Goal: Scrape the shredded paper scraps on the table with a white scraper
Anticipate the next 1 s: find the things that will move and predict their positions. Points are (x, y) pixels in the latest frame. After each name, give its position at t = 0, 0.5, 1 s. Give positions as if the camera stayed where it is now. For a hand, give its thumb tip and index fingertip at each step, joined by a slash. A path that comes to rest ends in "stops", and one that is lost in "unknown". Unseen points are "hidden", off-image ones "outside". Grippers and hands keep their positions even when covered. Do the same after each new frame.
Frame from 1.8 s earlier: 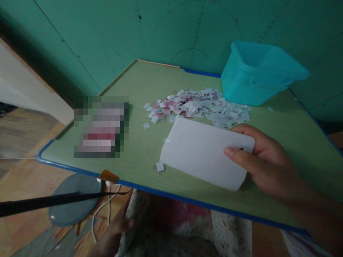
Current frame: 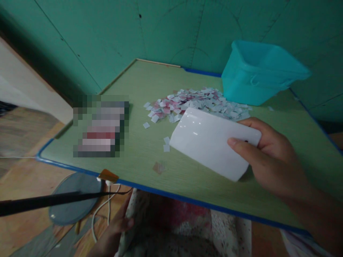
white plastic scraper: (214, 143) (204, 144) (192, 161)
left hand: (134, 220)/(136, 185) (133, 220)/(137, 187) (134, 219)/(131, 204)
right hand: (224, 138)/(227, 136) (219, 142)/(220, 137) (209, 156)/(206, 153)

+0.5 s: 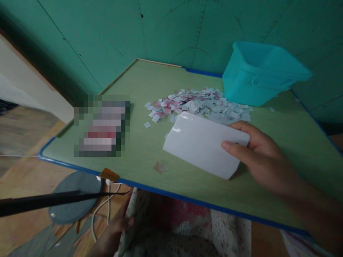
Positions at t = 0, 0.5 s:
white plastic scraper: (205, 144) (193, 161)
left hand: (133, 219)/(137, 187) (134, 219)/(131, 203)
right hand: (220, 142)/(221, 138) (210, 156)/(206, 153)

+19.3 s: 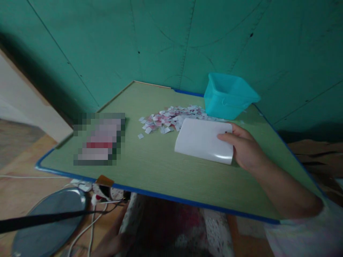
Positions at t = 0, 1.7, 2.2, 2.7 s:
white plastic scraper: (204, 141) (181, 157) (201, 156) (197, 165)
left hand: (129, 234)/(126, 196) (130, 234)/(136, 199) unknown
right hand: (217, 134)/(216, 129) (199, 160)/(195, 153) (210, 149)/(210, 145) (208, 157)/(206, 153)

